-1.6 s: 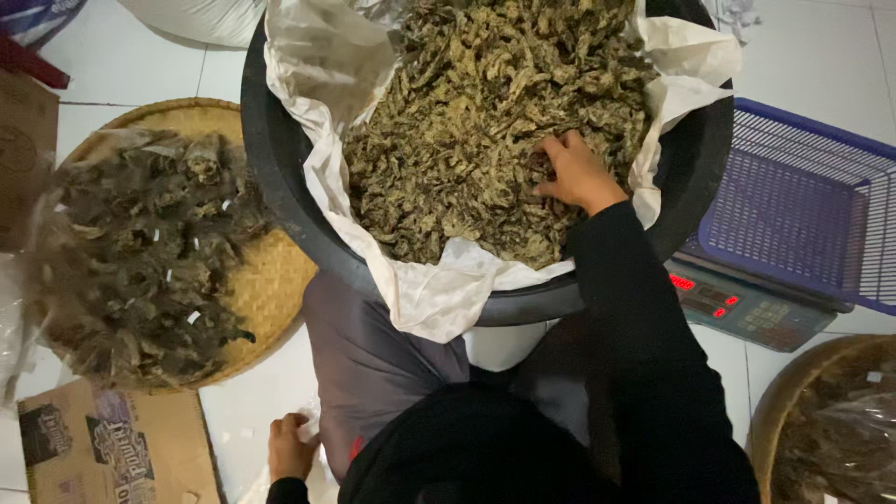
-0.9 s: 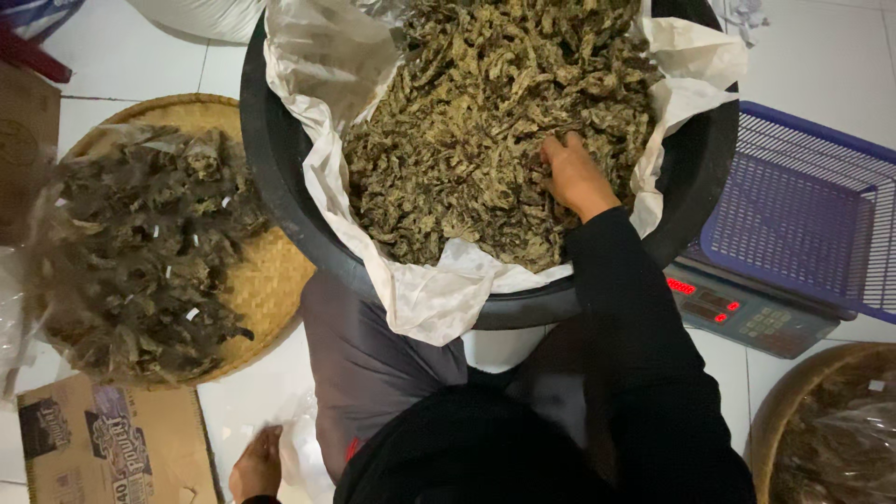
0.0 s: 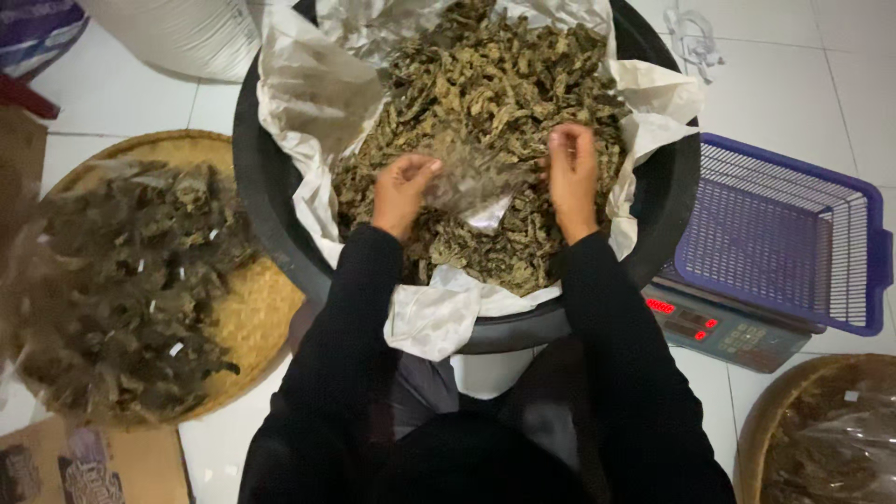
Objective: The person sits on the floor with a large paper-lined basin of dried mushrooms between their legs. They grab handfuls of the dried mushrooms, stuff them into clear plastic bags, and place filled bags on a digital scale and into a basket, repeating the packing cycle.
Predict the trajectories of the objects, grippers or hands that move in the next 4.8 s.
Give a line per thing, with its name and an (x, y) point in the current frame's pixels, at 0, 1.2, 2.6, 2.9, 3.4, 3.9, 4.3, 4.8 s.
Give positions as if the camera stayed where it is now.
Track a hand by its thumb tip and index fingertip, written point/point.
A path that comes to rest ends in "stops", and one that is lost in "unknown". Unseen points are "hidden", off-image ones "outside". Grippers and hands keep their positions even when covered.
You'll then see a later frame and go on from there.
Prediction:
clear plastic bag with white label: (483, 182) (449, 182) (404, 157) (437, 123) (456, 144) (426, 184) (415, 180) (384, 157)
left hand: (436, 165)/(436, 166) (432, 179)/(402, 189) (436, 179)/(425, 172) (453, 187)/(441, 182) (480, 224)/(465, 224) (364, 147)/(370, 136) (384, 149)/(390, 132) (313, 142)/(346, 141)
right hand: (554, 138)/(554, 134) (504, 105)/(518, 87) (446, 167)/(434, 148) (446, 149)/(452, 110) (446, 142)/(446, 104) (418, 180)/(393, 150) (411, 195)/(408, 147) (494, 158)/(477, 132)

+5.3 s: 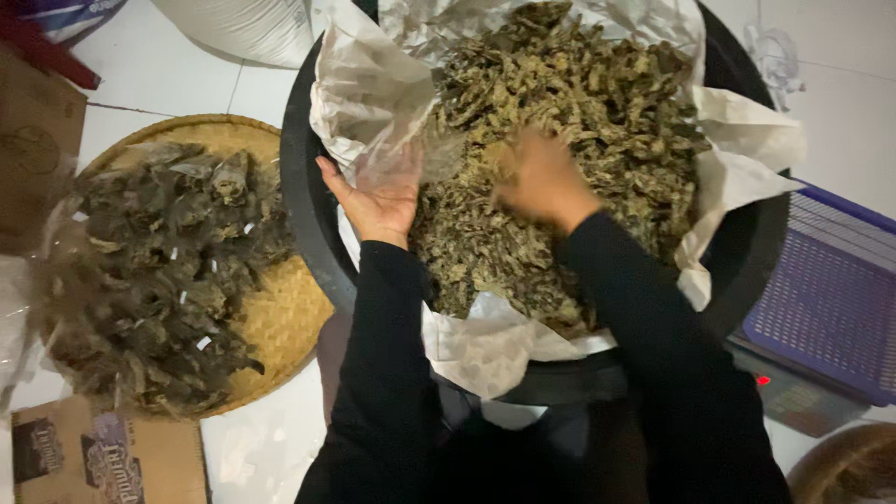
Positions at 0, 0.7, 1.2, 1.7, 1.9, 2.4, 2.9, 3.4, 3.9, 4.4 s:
clear plastic bag with white label: (406, 161) (405, 161) (399, 160) (395, 157) (396, 157) (405, 158) (428, 152) (425, 154) stops
left hand: (320, 161)/(366, 143) (317, 162)/(359, 147) (313, 161)/(352, 141) (308, 165)/(348, 141) (309, 162)/(348, 144) (317, 159)/(358, 144) (338, 149)/(378, 138) (329, 149)/(362, 140) (328, 153)/(365, 143) (338, 149)/(356, 126)
right hand: (499, 193)/(494, 147) (519, 153)/(522, 119) (444, 272)/(439, 226) (524, 211)/(546, 168) (517, 216)/(533, 200) (463, 201)/(458, 199) (592, 105)/(597, 95) (509, 133)/(507, 124) (468, 212)/(462, 200) (581, 150)/(587, 133)

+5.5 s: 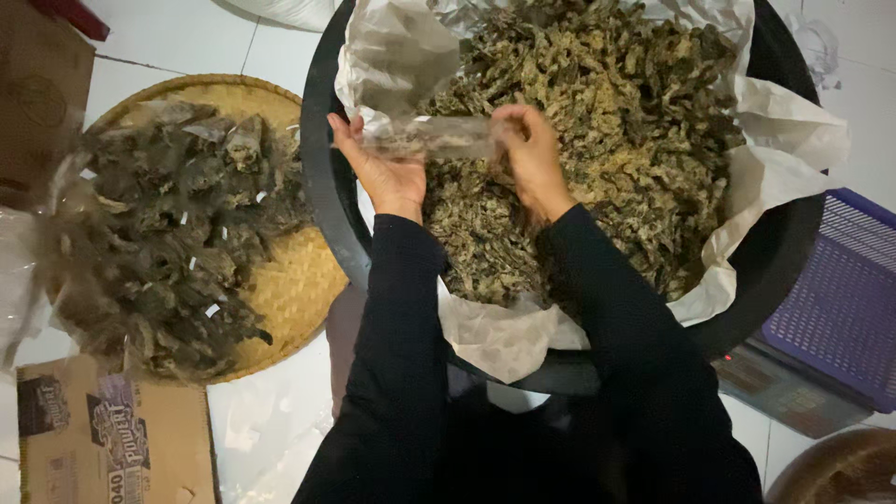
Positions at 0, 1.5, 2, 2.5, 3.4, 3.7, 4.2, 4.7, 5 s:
clear plastic bag with white label: (427, 139) (446, 129) (501, 90) (521, 118) (504, 136) (480, 109) (488, 90) (500, 96) (520, 122)
left hand: (332, 124)/(362, 116) (334, 130)/(384, 109) (359, 116)/(406, 65) (451, 110)/(474, 105) (418, 106)/(448, 94) (389, 98)/(427, 74) (388, 101)/(423, 76) (401, 97)/(433, 76) (432, 103)/(463, 88)
right hand: (499, 126)/(498, 107) (604, 131)/(599, 108) (596, 91)/(614, 89) (586, 111)/(594, 95) (567, 139)/(550, 127) (550, 101)/(545, 99) (483, 171)/(484, 159) (718, 76)/(720, 72) (616, 118)/(616, 107)

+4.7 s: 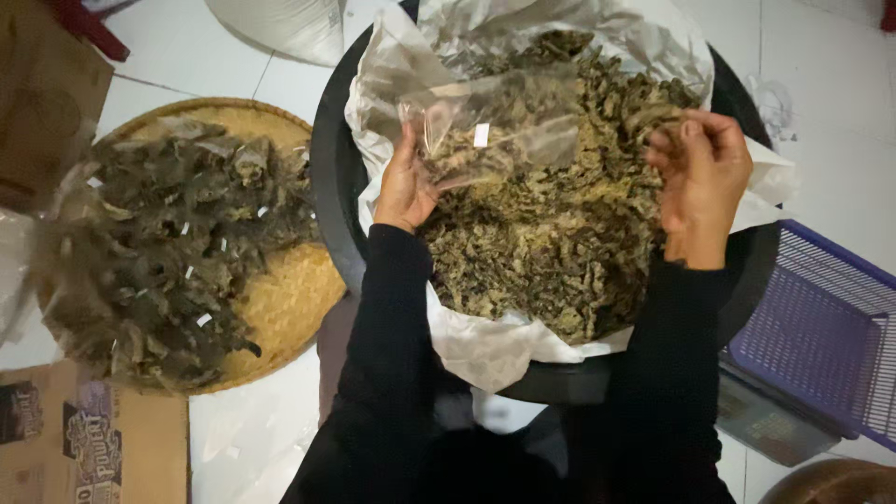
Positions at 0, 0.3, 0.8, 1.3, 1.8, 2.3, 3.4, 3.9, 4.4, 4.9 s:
clear plastic bag with white label: (493, 129) (511, 152) (503, 166) (499, 149) (481, 122) (490, 124) (501, 132) (475, 127) stops
left hand: (403, 125)/(433, 109) (432, 131)/(460, 120) (461, 154)/(471, 136) (434, 147)/(443, 128) (404, 133)/(421, 110) (421, 137)/(434, 113) (415, 129)/(446, 124) (387, 129)/(418, 118) stops
right hand: (684, 120)/(686, 116) (596, 152)/(597, 143) (558, 185)/(539, 156) (594, 136)/(586, 117) (503, 216)/(487, 203) (631, 138)/(641, 127) (625, 86)/(626, 80) (451, 222)/(438, 215) (456, 249)/(452, 231) (544, 227)/(548, 226)

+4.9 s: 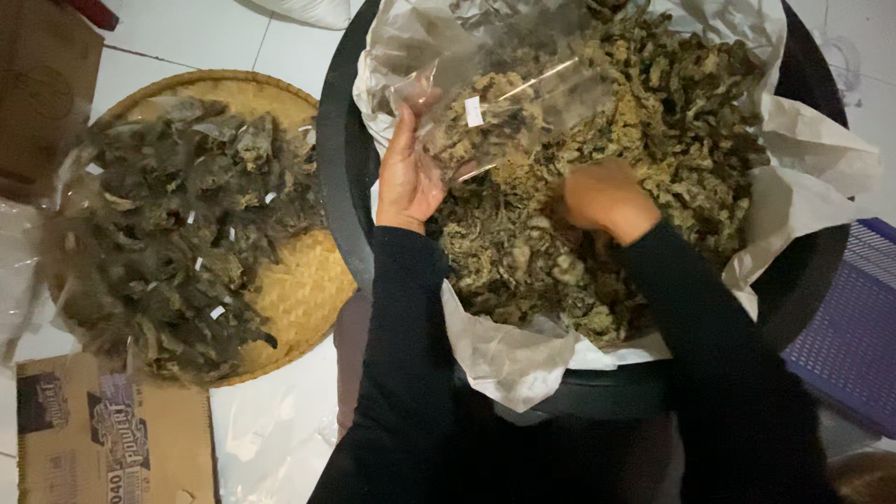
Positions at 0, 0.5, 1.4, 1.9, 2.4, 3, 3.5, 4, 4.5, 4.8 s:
clear plastic bag with white label: (507, 101) (506, 100) (522, 112) (539, 122) (540, 118) (466, 84) stops
handful of dried mushrooms: hidden hidden (755, 118) (610, 108) hidden hidden hidden hidden hidden hidden
left hand: (403, 107)/(440, 92) (399, 108)/(433, 92) (430, 102)/(470, 96) (464, 110)/(494, 95) (482, 135)/(490, 95) (402, 122)/(425, 95) (389, 123)/(418, 103) (394, 118)/(415, 97) stops
right hand: (570, 210)/(574, 209) (507, 230)/(478, 203) (751, 125)/(758, 110) (588, 139)/(575, 92) (590, 118)/(552, 81) (476, 219)/(467, 196) (460, 226)/(447, 178) (436, 231)/(439, 186) (433, 231)/(439, 193) (433, 221)/(438, 194)

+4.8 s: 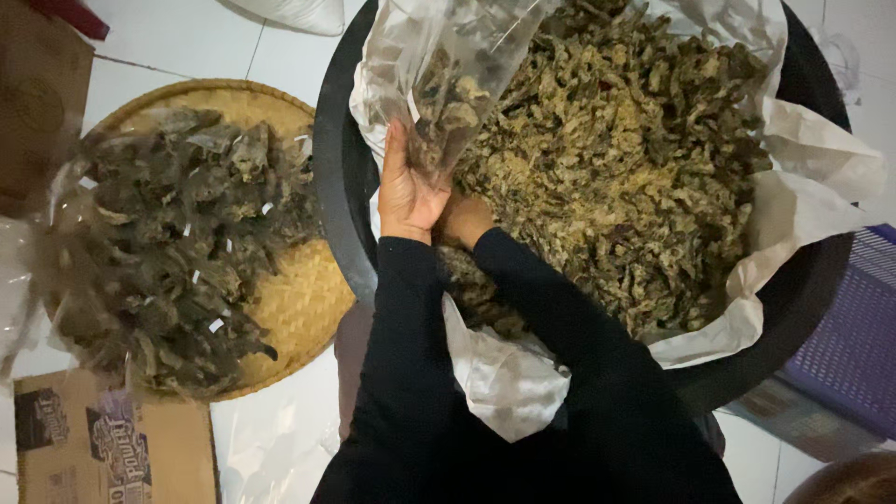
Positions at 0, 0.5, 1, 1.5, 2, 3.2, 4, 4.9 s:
clear plastic bag with white label: (459, 87) (477, 87) (538, 135) (558, 144) (546, 121) (578, 122) (556, 139) (559, 166)
handful of dried mushrooms: hidden (554, 182) (722, 161) (688, 129) (612, 100) hidden hidden hidden
left hand: (396, 125)/(413, 101) (410, 119)/(419, 94) (468, 134)/(470, 97) (500, 146)/(500, 107) (491, 137)/(501, 104) (509, 138)/(504, 99) (501, 143)/(505, 114) (496, 132)/(526, 134)
right hand: (432, 227)/(437, 199) (558, 181)/(552, 170) (730, 190)/(701, 157) (662, 162)/(672, 99) (619, 120)/(607, 73) (698, 61)/(686, 46) (610, 122)/(622, 101) (619, 148)/(646, 125)

